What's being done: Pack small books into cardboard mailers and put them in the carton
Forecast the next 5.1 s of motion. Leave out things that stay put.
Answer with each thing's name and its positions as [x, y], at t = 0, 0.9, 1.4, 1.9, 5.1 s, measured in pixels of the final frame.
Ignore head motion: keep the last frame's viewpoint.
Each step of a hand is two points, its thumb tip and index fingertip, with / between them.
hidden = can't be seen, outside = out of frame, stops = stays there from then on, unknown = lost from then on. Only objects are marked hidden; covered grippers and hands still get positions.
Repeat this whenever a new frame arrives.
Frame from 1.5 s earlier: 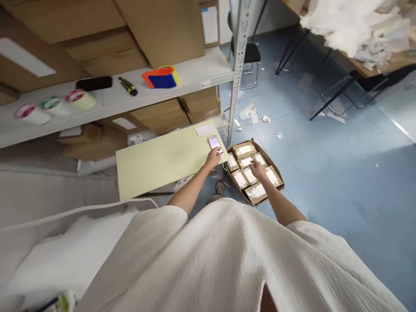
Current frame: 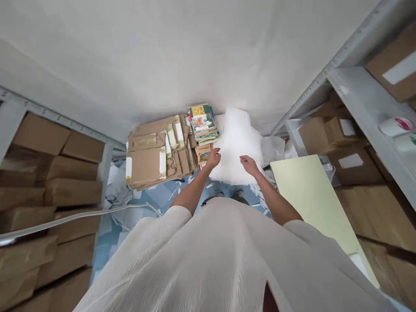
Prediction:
small orange picture book: [203, 155] [204, 156] [207, 155] [248, 154] [311, 193]
left hand: [219, 155]/[221, 149] [203, 160]/[202, 156] [201, 155]/[202, 154] [244, 158]/[246, 156] [301, 188]/[302, 187]
right hand: [240, 160]/[238, 159] [209, 161]/[207, 160] [211, 158]/[212, 156] [252, 159]/[252, 161] [306, 201]/[303, 200]

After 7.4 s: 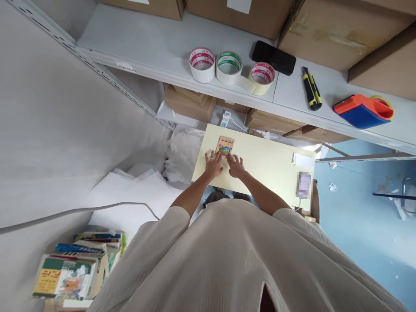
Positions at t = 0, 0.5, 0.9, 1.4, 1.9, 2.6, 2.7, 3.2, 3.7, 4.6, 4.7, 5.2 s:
small orange picture book: [225, 146] [212, 136] stops
orange and blue tape dispenser: [364, 111] [364, 111] [364, 111] [364, 111] [357, 112] [355, 126] [342, 140] [289, 178] [289, 176] [291, 180] stops
left hand: [221, 169]/[223, 154] [213, 163]/[212, 145] [213, 164]/[212, 144] [230, 163]/[230, 146] [263, 154]/[265, 142] [273, 162]/[274, 153] [272, 163]/[273, 155] [258, 173]/[260, 166] [253, 172]/[255, 166] [225, 188]/[224, 179] [218, 192]/[217, 183] [183, 210]/[181, 201]
right hand: [230, 171]/[226, 156] [219, 160]/[214, 146] [226, 166]/[224, 151] [270, 159]/[272, 147] [355, 129]/[372, 109] [350, 143]/[351, 131] [338, 156]/[337, 145] [286, 184]/[285, 182] [283, 182]/[283, 181] [256, 173]/[254, 172] [247, 176]/[244, 175] [206, 193]/[205, 194]

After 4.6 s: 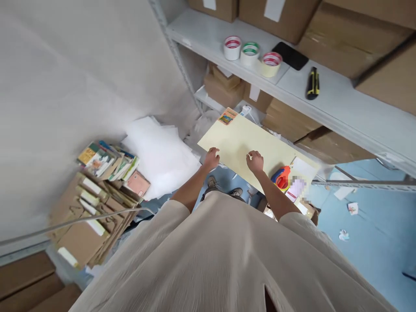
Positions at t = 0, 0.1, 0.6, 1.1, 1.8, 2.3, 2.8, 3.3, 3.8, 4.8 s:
white foam wrapping sheet: hidden hidden [171, 155] [168, 160] [179, 156] [222, 149] [240, 158] [243, 160] stops
left hand: [217, 157]/[220, 151] [210, 158]/[213, 152] [178, 160]/[180, 154] [161, 164]/[162, 156] [165, 160]/[167, 153] [204, 152]/[209, 146] [226, 161]/[232, 157] [232, 161]/[235, 151] [228, 135]/[229, 130] [220, 121]/[220, 117]
right hand: [248, 156]/[247, 156] [239, 154]/[238, 154] [200, 154]/[200, 155] [181, 155]/[181, 155] [194, 151]/[193, 149] [233, 159]/[230, 156] [254, 160]/[249, 159] [252, 156]/[249, 153] [248, 163]/[248, 158] [241, 165]/[246, 158]

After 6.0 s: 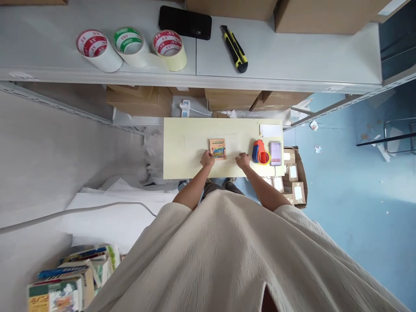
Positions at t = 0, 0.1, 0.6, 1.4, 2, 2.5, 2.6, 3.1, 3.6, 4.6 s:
small orange picture book: [218, 148] [218, 148] [218, 149] [214, 146] [215, 147] [207, 147] [205, 148] [199, 149] [199, 150] [176, 133]
white foam wrapping sheet: [222, 149] [222, 149] [220, 149] [213, 147] [214, 146] [208, 146] [207, 147] [201, 148] [201, 149] [177, 133]
left hand: [212, 155]/[213, 155] [212, 155]/[213, 155] [212, 156]/[213, 154] [205, 157]/[209, 153] [210, 159]/[214, 151] [208, 151]/[211, 151] [206, 149]/[208, 151] [198, 151]/[200, 153] [193, 157]/[188, 152] [176, 145]/[174, 138]
right hand: [237, 158]/[239, 153] [237, 157]/[239, 153] [226, 155]/[227, 148] [210, 161]/[210, 153] [222, 155]/[223, 151] [211, 152]/[215, 151] [207, 152]/[213, 151] [198, 154]/[200, 153] [208, 156]/[208, 153] [183, 147]/[183, 143]

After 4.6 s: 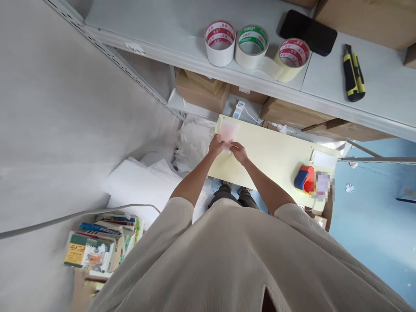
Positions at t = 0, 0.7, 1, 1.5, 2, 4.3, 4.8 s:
flat unfolded cardboard mailer: hidden hidden outside outside outside [178, 252] [246, 199]
left hand: [222, 143]/[221, 135] [220, 156]/[219, 150] [224, 173]/[222, 167] [202, 214]/[198, 209] [162, 276]/[157, 275] [161, 271]/[158, 271] [217, 210]/[219, 211]
right hand: [230, 148]/[228, 143] [242, 164]/[241, 161] [245, 178]/[243, 175] [225, 205]/[224, 202] [179, 254]/[178, 251] unknown

